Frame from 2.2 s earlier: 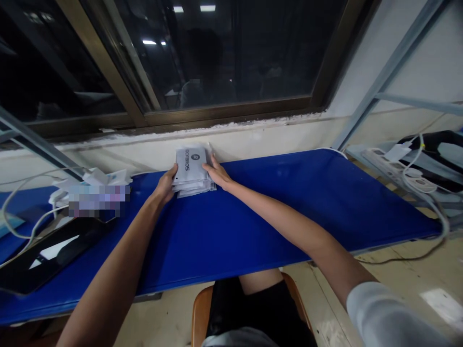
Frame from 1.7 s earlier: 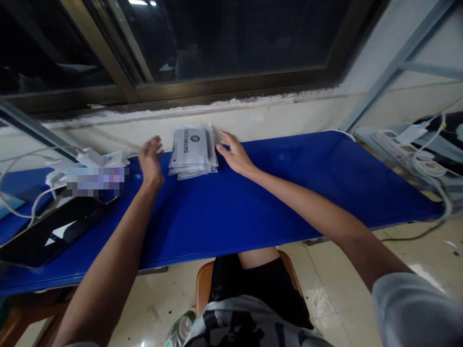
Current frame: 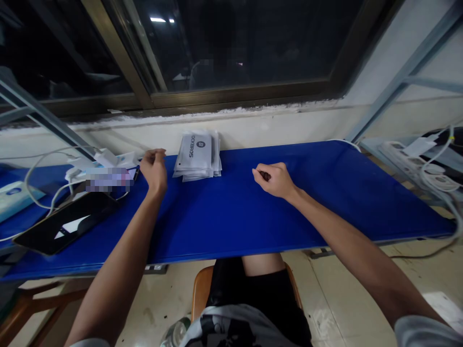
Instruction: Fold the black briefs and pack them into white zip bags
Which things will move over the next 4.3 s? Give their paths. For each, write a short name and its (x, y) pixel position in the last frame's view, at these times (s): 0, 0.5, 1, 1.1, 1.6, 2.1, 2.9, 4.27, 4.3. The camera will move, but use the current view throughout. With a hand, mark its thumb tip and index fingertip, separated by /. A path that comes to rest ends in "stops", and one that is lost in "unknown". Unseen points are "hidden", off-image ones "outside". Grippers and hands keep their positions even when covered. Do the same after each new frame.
white ROCKBROS zip bag: (196, 150) (196, 150) (196, 152) (194, 154) (253, 182) (244, 221) (213, 189) (194, 224) (194, 224)
left hand: (162, 151)/(165, 152) (164, 150)/(171, 153) (183, 157)/(179, 158) (182, 159)/(178, 159) (217, 168)/(223, 166) (235, 187)/(229, 192) (197, 153)/(195, 164) (216, 229)/(215, 201) (216, 228)/(215, 200)
right hand: (254, 171)/(263, 182) (259, 163)/(264, 173) (256, 166)/(261, 176) (254, 167)/(259, 177) (259, 150)/(257, 154) (236, 175)/(247, 185) (242, 176)/(240, 178) unknown

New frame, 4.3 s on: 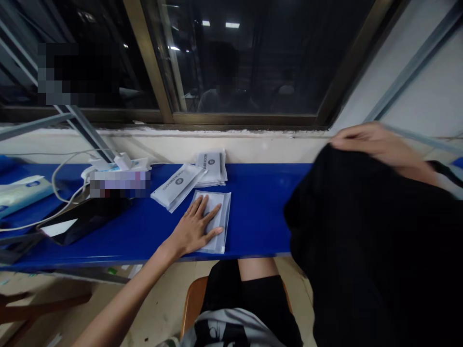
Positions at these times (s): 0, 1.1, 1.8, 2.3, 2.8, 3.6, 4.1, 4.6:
white ROCKBROS zip bag: (176, 185) (173, 178) (258, 277) (257, 266) (260, 268) (239, 267) (215, 273) (210, 280)
black briefs: (369, 241) (297, 204) stops
left hand: (220, 229)/(220, 204) (169, 163)/(161, 170) (237, 234)/(239, 228) (232, 230)/(232, 233) (235, 232)/(233, 234) (226, 225)/(225, 227) (208, 216)/(208, 222) (210, 221)/(211, 228)
right hand: (312, 148)/(309, 152) (280, 210)/(272, 198) (236, 230)/(243, 223) (241, 231)/(249, 239) (241, 235)/(248, 244) (240, 253)/(231, 249) (332, 167)/(319, 177) unknown

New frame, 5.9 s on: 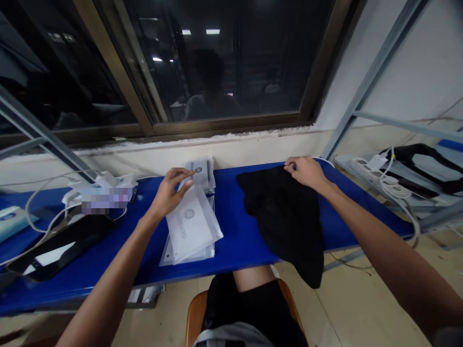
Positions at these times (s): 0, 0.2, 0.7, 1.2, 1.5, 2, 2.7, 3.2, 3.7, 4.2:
white ROCKBROS zip bag: (192, 222) (193, 224) (188, 228) stops
white ROCKBROS zip bag: (198, 173) (198, 173) (198, 173) (198, 173) (198, 173) (198, 173) (198, 173) (202, 175) (187, 174) (228, 218)
black briefs: (289, 217) (292, 203) (289, 208) (289, 208) (289, 208) (288, 213) (295, 213) (288, 205) stops
left hand: (193, 181)/(196, 177) (183, 207)/(184, 200) (180, 211)/(174, 202) (177, 213)/(178, 205) (175, 204)/(178, 203) (195, 187)/(199, 187) (281, 175)/(279, 163) (210, 164)/(212, 163) (181, 170)/(173, 172) (222, 233)/(211, 205)
right hand: (287, 167)/(284, 166) (291, 144)/(289, 141) (191, 250)/(185, 239) (186, 260)/(179, 235) (237, 194)/(238, 190) (268, 171)/(263, 173) (288, 194)/(288, 198) (269, 196)/(271, 183) (272, 194)/(275, 179) (239, 188)/(235, 186)

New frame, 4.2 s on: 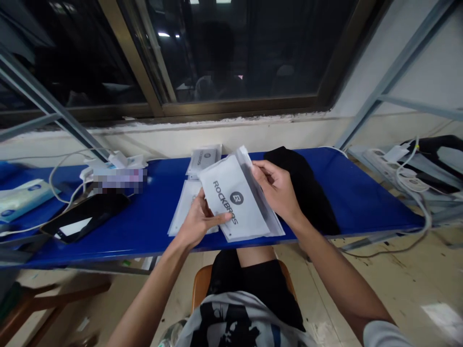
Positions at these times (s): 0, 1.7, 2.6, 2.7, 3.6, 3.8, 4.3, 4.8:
white ROCKBROS zip bag: (237, 198) (218, 256) (190, 269) (192, 264) (198, 203) stops
left hand: (232, 211)/(220, 185) (205, 203)/(206, 207) (196, 208)/(200, 209) (199, 203)/(201, 207) (193, 191)/(192, 182) (199, 189)/(192, 180) (215, 206)/(210, 186) (195, 159)/(188, 159)
right hand: (251, 167)/(246, 167) (257, 234)/(266, 221) unknown

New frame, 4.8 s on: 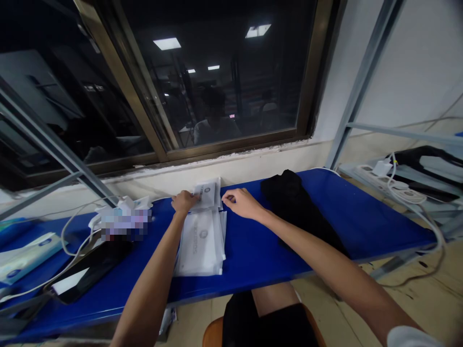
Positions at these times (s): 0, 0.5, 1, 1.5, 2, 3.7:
white ROCKBROS zip bag: (205, 194) (203, 195) (236, 229) (254, 269) (227, 267) (211, 302)
left hand: (198, 195)/(192, 196) (198, 188)/(190, 191) (218, 229)/(198, 203) (235, 234)/(235, 237) (201, 227)/(195, 227) (203, 236)/(201, 241)
right hand: (225, 203)/(222, 206) (238, 209)/(232, 211) (248, 193)/(243, 192) (236, 228)/(241, 234) (254, 254)/(243, 252) (349, 60)/(354, 62)

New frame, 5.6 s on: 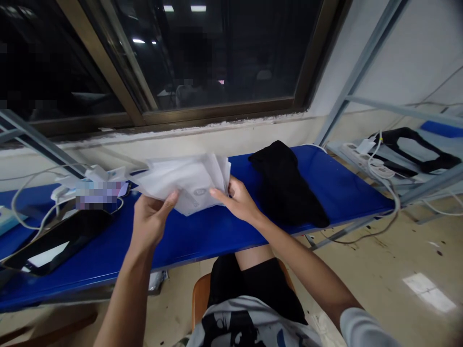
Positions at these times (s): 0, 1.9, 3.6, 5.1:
white ROCKBROS zip bag: (187, 183) (193, 222) stops
white ROCKBROS zip bag: hidden hidden (239, 240) (193, 286)
right hand: (211, 190)/(211, 174) (229, 185)/(223, 175) (242, 226)/(227, 224) (399, 11)/outside

